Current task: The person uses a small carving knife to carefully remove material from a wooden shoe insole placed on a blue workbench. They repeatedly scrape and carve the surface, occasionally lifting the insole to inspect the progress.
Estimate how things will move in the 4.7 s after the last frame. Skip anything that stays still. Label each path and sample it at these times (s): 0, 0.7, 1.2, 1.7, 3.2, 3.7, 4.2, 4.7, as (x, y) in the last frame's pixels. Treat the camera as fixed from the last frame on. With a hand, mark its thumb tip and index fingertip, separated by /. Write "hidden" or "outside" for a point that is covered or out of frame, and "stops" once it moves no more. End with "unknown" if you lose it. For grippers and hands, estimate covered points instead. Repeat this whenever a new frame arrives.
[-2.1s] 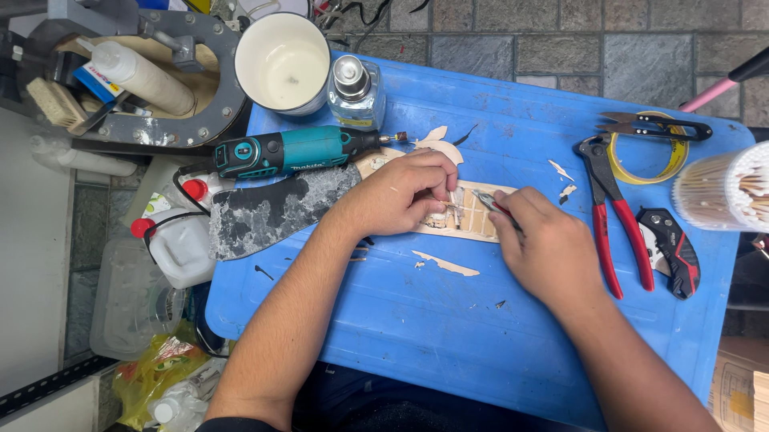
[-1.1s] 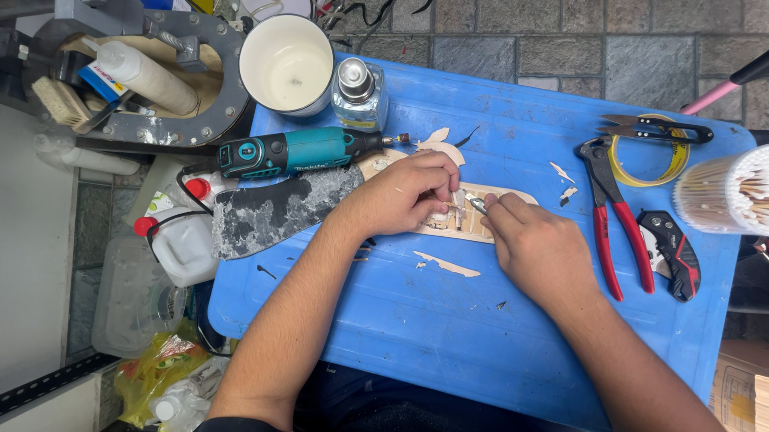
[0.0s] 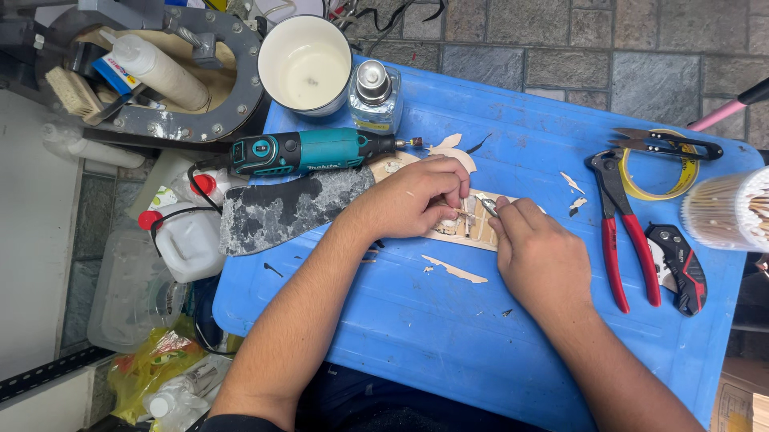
beige ribbed shoe insole: (472, 227) (475, 232) (475, 226) (479, 221) (488, 207) (487, 209) (475, 213) (470, 214)
small carving knife: (490, 209) (486, 222) (488, 231) (518, 242) (525, 186) (525, 202) (492, 209) (487, 211)
left hand: (456, 220)/(444, 208) (456, 219)/(443, 205) (456, 216)/(445, 206) (454, 226)/(456, 212) (475, 210)/(482, 176) (476, 212)/(472, 199) (469, 202)/(469, 195) (468, 196)/(468, 191)
right hand: (494, 221)/(499, 210) (497, 240)/(492, 220) (508, 247)/(496, 228) (508, 254)/(522, 239) (496, 197)/(506, 177) (507, 208)/(511, 178) (492, 222)/(500, 204) (494, 224)/(496, 208)

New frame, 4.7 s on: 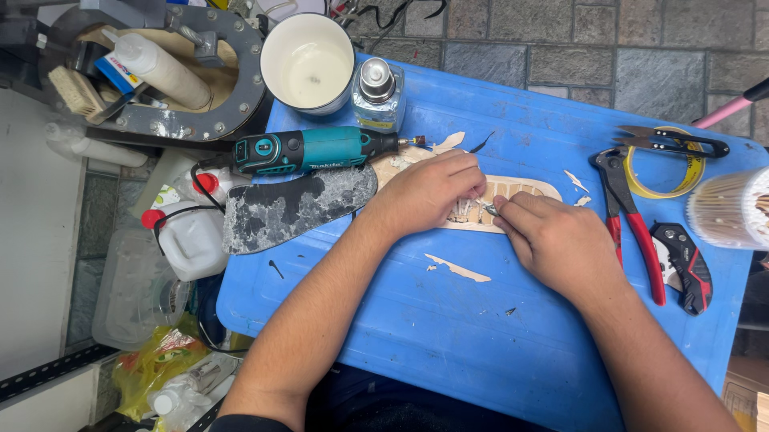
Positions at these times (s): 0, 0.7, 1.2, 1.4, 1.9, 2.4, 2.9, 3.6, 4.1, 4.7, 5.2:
beige ribbed shoe insole: (475, 214) (478, 214) (480, 212) (476, 213) (477, 213) (480, 213) (502, 206) (498, 228) (481, 219) (478, 216) (485, 210)
small carving knife: (491, 210) (494, 223) (496, 208) (491, 211) (489, 223) (492, 233) (588, 209) (580, 228) (571, 219) (576, 222) (595, 218)
beige lattice cutout piece: hidden hidden hidden hidden hidden hidden hidden (473, 220) (452, 219) (424, 205) (407, 200)
left hand: (473, 196)/(473, 191) (475, 192)/(473, 189) (479, 194)/(475, 188) (477, 193)/(475, 187) (475, 192)/(473, 188) (476, 192)/(475, 188) (495, 199)/(482, 185) (489, 223)/(469, 224) (466, 213)/(454, 222) (426, 200)/(430, 214) (423, 208)/(410, 190)
right hand: (499, 224)/(500, 207) (513, 237)/(501, 222) (504, 219)/(508, 209) (499, 224)/(501, 211) (511, 239)/(496, 226) (502, 247)/(502, 235) (549, 212)/(568, 191) (537, 234)/(544, 230) (537, 222)/(547, 209) (542, 223)/(554, 207) (561, 218)/(584, 197)

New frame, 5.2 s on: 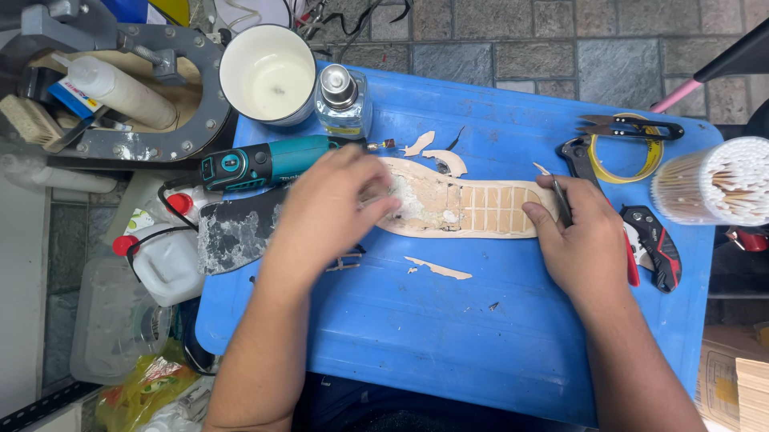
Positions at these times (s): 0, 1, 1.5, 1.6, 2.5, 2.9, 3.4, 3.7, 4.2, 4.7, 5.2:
beige ribbed shoe insole: (457, 205) (463, 207) (451, 207) (454, 208) (443, 216) stops
small carving knife: (561, 204) (545, 206) (545, 206) (540, 207) (469, 202) (470, 207) (472, 218) (481, 204) (474, 202) (471, 214) (475, 197)
beige lattice cutout piece: (379, 201) (347, 194) stops
left hand: (393, 207)/(379, 190) (451, 178)/(444, 178) (421, 137)/(421, 149) (442, 170)/(438, 172) (438, 257)/(445, 189) (439, 253)/(445, 189) stops
right hand: (529, 207)/(549, 185) (514, 220)/(532, 192) (518, 220)/(534, 192) (516, 218)/(535, 189) (476, 213)/(476, 195) (474, 219)/(472, 200) (483, 233)/(476, 212) (486, 216)/(485, 199) (479, 213)/(479, 198) (482, 229)/(477, 209) (480, 208)/(480, 193)

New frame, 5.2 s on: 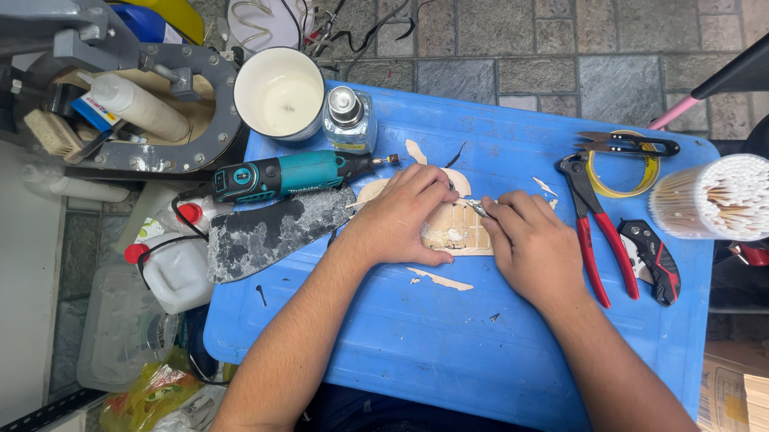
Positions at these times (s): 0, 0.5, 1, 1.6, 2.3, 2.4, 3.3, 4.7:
beige ribbed shoe insole: (454, 227) (456, 227) (455, 225) (453, 226) (466, 229) (467, 231) (463, 232) (463, 212)
small carving knife: (481, 210) (477, 213) (478, 229) (475, 212) (496, 216) (496, 216) (477, 213) (484, 208)
left hand: (446, 264)/(454, 196) (447, 263)/(453, 198) (444, 264)/(452, 197) (444, 264)/(452, 198) (455, 236)/(467, 201) (460, 224)/(470, 205) (461, 217)/(458, 210) (455, 190)/(455, 188)
right hand: (485, 221)/(485, 206) (482, 224)/(483, 212) (490, 242)/(483, 225) (479, 221)/(481, 207) (493, 221)/(497, 208) (493, 221)/(496, 207) (480, 221)/(483, 207) (487, 219)/(490, 204)

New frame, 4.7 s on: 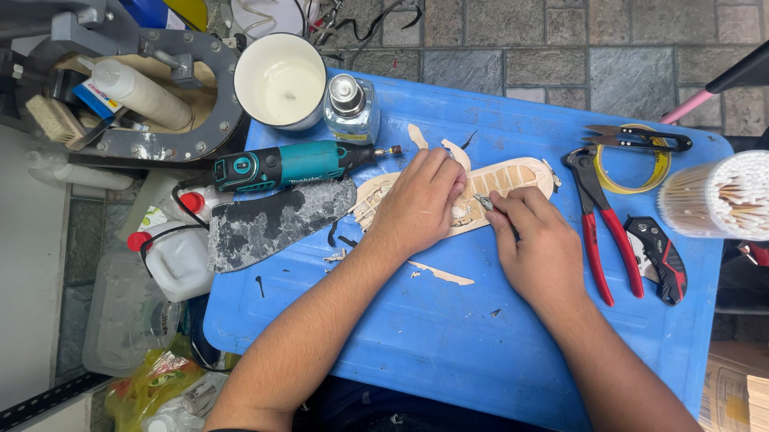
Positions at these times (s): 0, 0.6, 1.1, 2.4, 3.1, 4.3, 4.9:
small carving knife: (487, 204) (477, 207) (483, 204) (480, 219) (489, 205) (495, 225) (489, 214)
left hand: (458, 184)/(458, 182) (453, 183)/(452, 181) (457, 187)/(453, 187) (442, 208)/(437, 208) (457, 242)/(459, 182) stops
right hand: (490, 215)/(493, 200) (481, 221)/(482, 206) (487, 215)/(491, 201) (487, 230)/(484, 213) (495, 217)/(498, 201) (501, 238)/(499, 223) (494, 227)/(496, 214)

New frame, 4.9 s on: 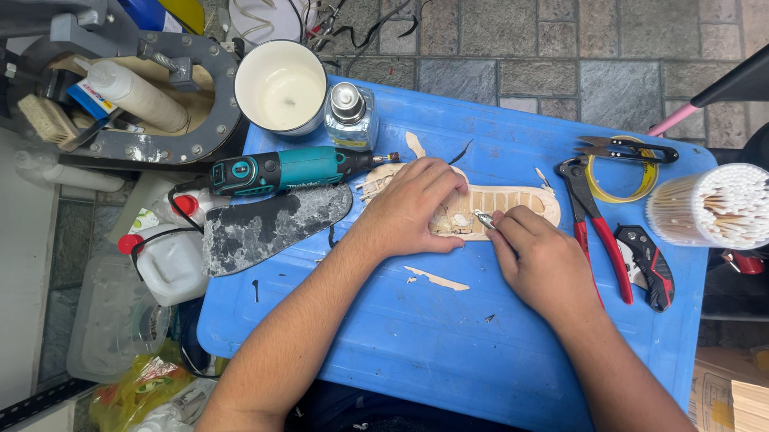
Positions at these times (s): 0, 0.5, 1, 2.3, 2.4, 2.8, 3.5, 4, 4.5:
beige ribbed shoe insole: (458, 212) (458, 214) (458, 212) (461, 213) (461, 213) (462, 212) (484, 213) (490, 214) (480, 213)
small carving knife: (487, 221) (488, 228) (489, 231) (487, 226) (488, 228) (492, 241) (527, 225) (528, 213) (525, 217)
left hand: (456, 247)/(460, 193) (456, 248)/(462, 193) (457, 249)/(462, 197) (452, 249)/(464, 195) (451, 249)/(463, 196) (451, 249)/(463, 196) (466, 237)/(474, 218) (475, 221)/(470, 210) (476, 197)/(468, 192)
right hand: (491, 233)/(494, 221) (495, 245)/(494, 228) (498, 247)/(497, 230) (494, 241)/(495, 226) (495, 244)/(496, 228) (500, 253)/(497, 240) (514, 231)/(523, 218) (518, 219)/(527, 211) (513, 220)/(523, 212)

